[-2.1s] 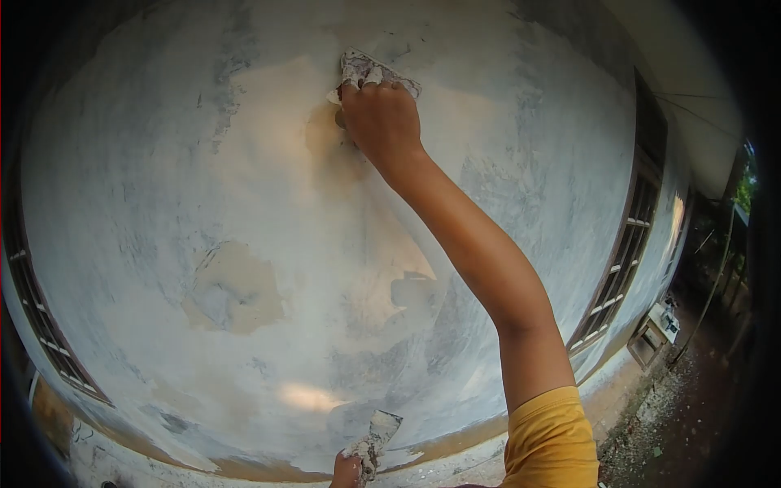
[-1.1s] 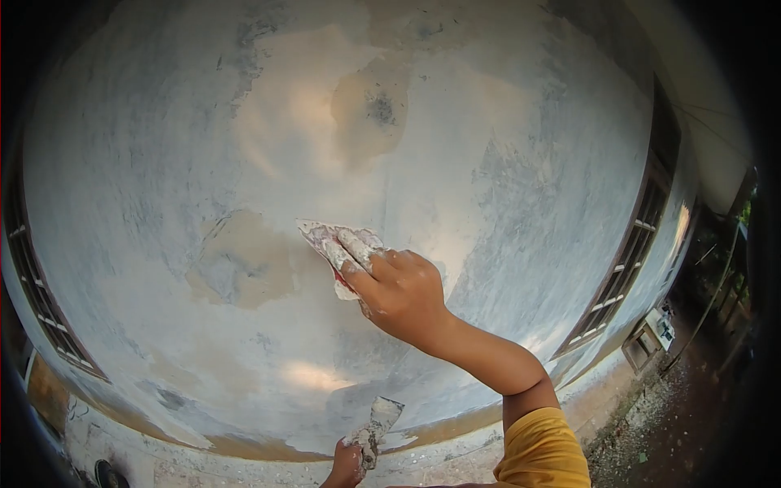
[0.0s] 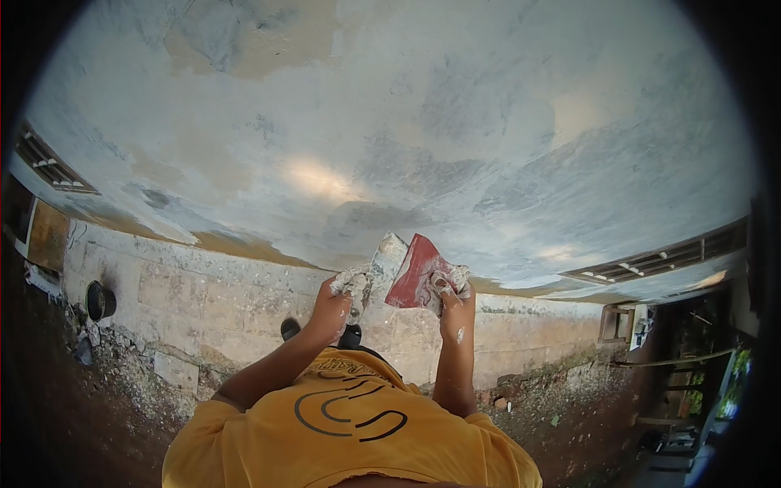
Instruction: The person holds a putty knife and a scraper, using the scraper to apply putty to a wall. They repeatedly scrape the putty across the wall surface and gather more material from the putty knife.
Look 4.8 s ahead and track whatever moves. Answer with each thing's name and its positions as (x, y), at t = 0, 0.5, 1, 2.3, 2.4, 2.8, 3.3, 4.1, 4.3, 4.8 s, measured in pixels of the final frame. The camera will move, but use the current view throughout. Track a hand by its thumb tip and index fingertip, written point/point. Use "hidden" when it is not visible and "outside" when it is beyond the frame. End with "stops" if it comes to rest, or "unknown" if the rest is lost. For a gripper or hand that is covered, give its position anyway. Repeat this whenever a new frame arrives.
red plastic scraper: (422, 277) (415, 276) (453, 264) hidden hidden hidden hidden hidden hidden hidden
metal putty knife: (378, 270) (375, 274) (385, 272) (369, 291) (369, 290) (369, 297) hidden hidden hidden (389, 299)
left hand: (355, 290)/(364, 273) (358, 296)/(362, 276) (360, 295)/(373, 280) (352, 300)/(360, 302) (351, 301)/(360, 302) (347, 304)/(354, 307) unknown
right hand: (440, 285)/(445, 271) (434, 286)/(433, 269) (477, 278)/(470, 254) unknown

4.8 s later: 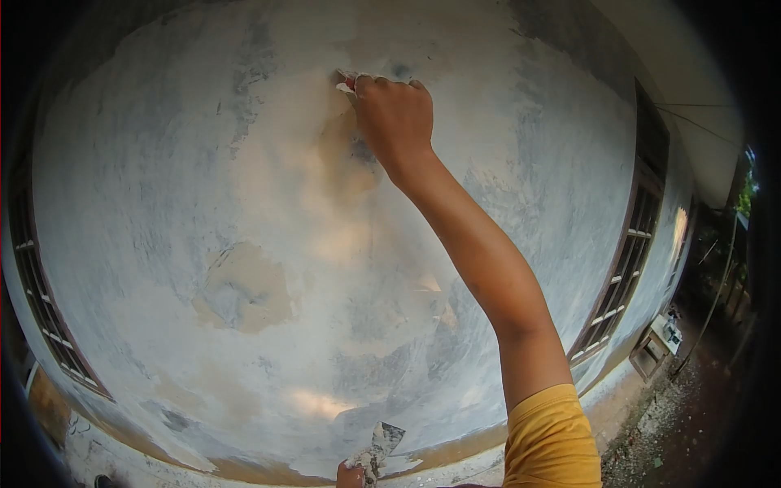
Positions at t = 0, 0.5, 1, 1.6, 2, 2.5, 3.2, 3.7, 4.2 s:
red plastic scraper: (347, 82) (395, 87) (415, 66) (412, 75) (328, 237) (411, 411) (395, 453) (411, 437) (414, 425)
metal putty knife: (379, 448) (370, 448) (375, 446) (382, 448) (385, 450) (355, 447) (371, 455) (370, 455) (381, 465)
left hand: (363, 457)/(371, 458) (352, 461)/(358, 460) (364, 457)/(371, 456) (365, 460)/(371, 455) (371, 466)/(376, 458) (346, 459)/(350, 451) (361, 473)/(358, 460) (358, 481)/(357, 464) (360, 485)/(355, 471)
right hand: (374, 94)/(374, 96) (423, 109)/(406, 102) (422, 86)/(417, 86) (408, 102)/(411, 104) (333, 267)/(331, 264) (424, 417)/(420, 402) (417, 454)/(407, 444) (436, 438)/(425, 426) (427, 434)/(428, 419)

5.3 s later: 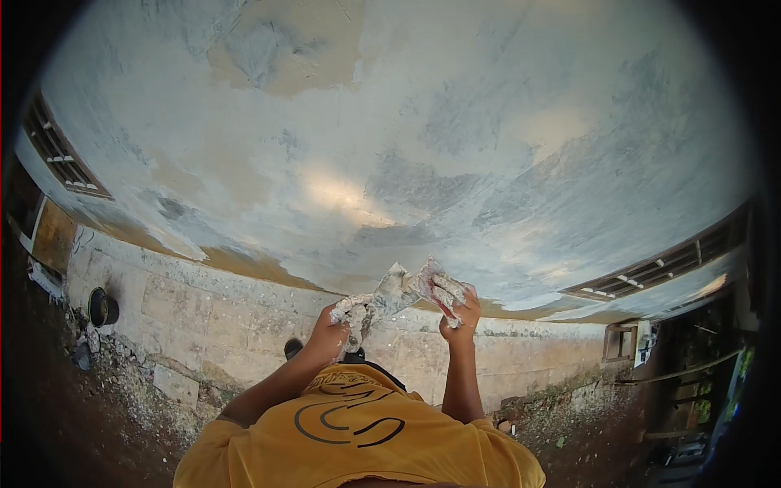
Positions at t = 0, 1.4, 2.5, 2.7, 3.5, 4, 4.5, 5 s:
red plastic scraper: (438, 287) (409, 275) (409, 266) (415, 264) (422, 262) (422, 260) stops
metal putty knife: (384, 296) (379, 287) (379, 283) (379, 280) (384, 280) (380, 281) (376, 286) (376, 287)
left hand: (353, 322)/(356, 300) (356, 312)/(367, 292) (359, 311)/(366, 292) (363, 306)/(370, 288) (367, 308)/(376, 289) (362, 311)/(371, 291) stops
right hand: (445, 307)/(441, 297) (436, 293)/(427, 279) (426, 282)/(431, 261) (423, 276)/(441, 256) (439, 274)/(445, 256) (433, 272)/(445, 250) (429, 273)/(438, 249) (426, 266)/(443, 239)

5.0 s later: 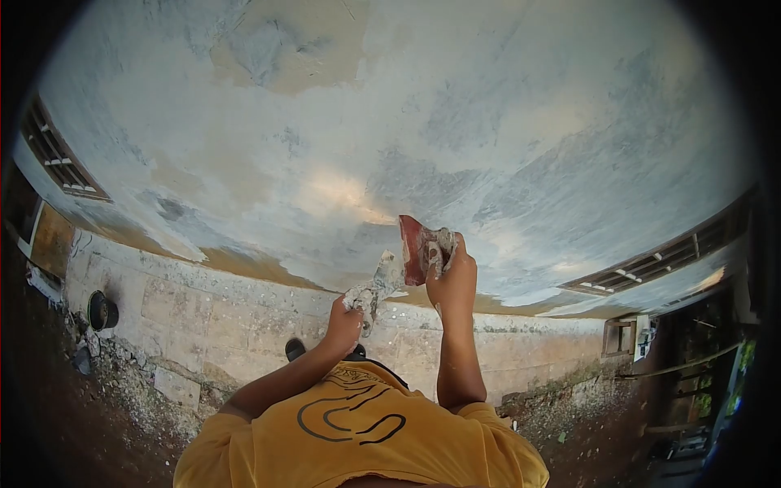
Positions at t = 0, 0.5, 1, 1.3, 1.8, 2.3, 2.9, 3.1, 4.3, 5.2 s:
red plastic scraper: (422, 249) (426, 266) (440, 279) (475, 258) (439, 265) (415, 260) (464, 241) (454, 248) (432, 261) (424, 263)
metal putty knife: (379, 282) (373, 263) (392, 278) (382, 282) (381, 270) (377, 268) (378, 256) (379, 257) (383, 272) (380, 273)
left hand: (365, 307)/(375, 289) (357, 289)/(362, 270) (360, 304)/(374, 290) (364, 307)/(374, 289) (364, 290)/(372, 276) (358, 298)/(370, 276) (362, 278)/(366, 263) (366, 279)/(369, 264) (360, 301)/(367, 280) (367, 301)/(374, 280)
right hand: (429, 260)/(445, 233) (447, 269)/(445, 253) (463, 284)/(456, 261) (490, 278)/(494, 254) (449, 274)/(448, 266) (426, 282)/(419, 267) (470, 262)/(473, 251) (475, 260)/(477, 247) (452, 270)/(451, 257) (444, 275)/(445, 259)

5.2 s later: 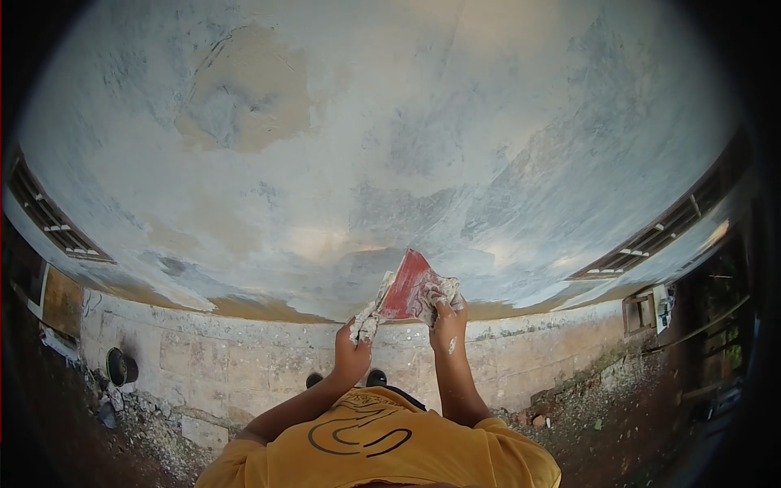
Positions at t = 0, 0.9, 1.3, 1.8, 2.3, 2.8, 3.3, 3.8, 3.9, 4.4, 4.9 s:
red plastic scraper: (414, 290) (423, 284) (535, 217) hidden hidden hidden hidden hidden hidden hidden hidden
left hand: (365, 335)/(369, 314) (372, 320)/(375, 305) (373, 316)/(380, 301) (376, 312)/(380, 295) (367, 309)/(370, 292) (359, 322)/(361, 305) (362, 332)/(363, 314) (356, 331)/(358, 316) (357, 333)/(359, 317) (350, 331)/(353, 314) (352, 326)/(357, 313)
right hand: (435, 299)/(434, 283) (448, 295)/(441, 273) (542, 245)/(551, 228) (661, 44)/(668, 20) unknown

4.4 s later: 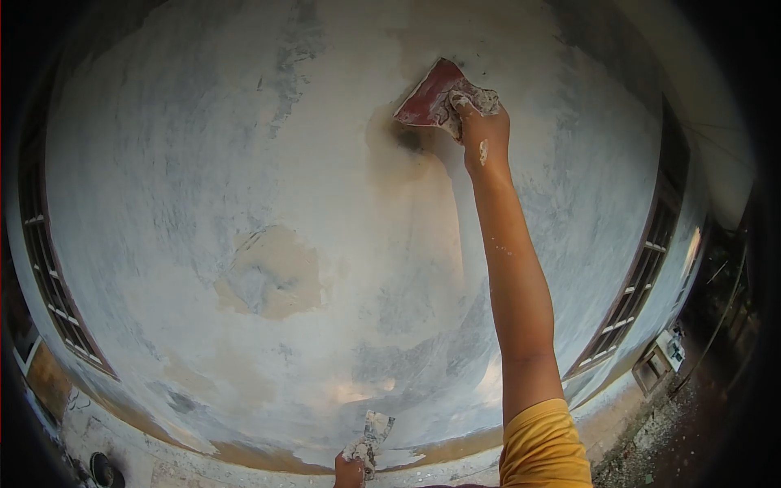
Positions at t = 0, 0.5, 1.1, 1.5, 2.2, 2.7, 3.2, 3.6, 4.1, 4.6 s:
red plastic scraper: (441, 98) (447, 85) (492, 79) (572, 207) (440, 409) (391, 435) (383, 436) (390, 430) (394, 416) (388, 418)
metal putty knife: (371, 438) (371, 436) (372, 434) (365, 432) (369, 422) (370, 421) (377, 415) (386, 415) (371, 449) (362, 435)
left hand: (362, 459)/(363, 445) (364, 450)/(367, 441) (361, 446)/(363, 436) (351, 439)/(354, 426) (363, 439)/(365, 430) (367, 446)/(365, 432) (372, 450)/(372, 437) (368, 453)/(367, 442) (365, 462)/(361, 448) (359, 455)/(359, 439)
right hand: (461, 99)/(464, 93) (464, 84)/(468, 81) (512, 80)/(515, 83) (589, 217)/(584, 217) (451, 418)/(449, 415) (411, 456)/(402, 446) (391, 455)/(385, 442) (393, 446)/(390, 434) (393, 429)/(392, 421) (402, 419)/(402, 409)

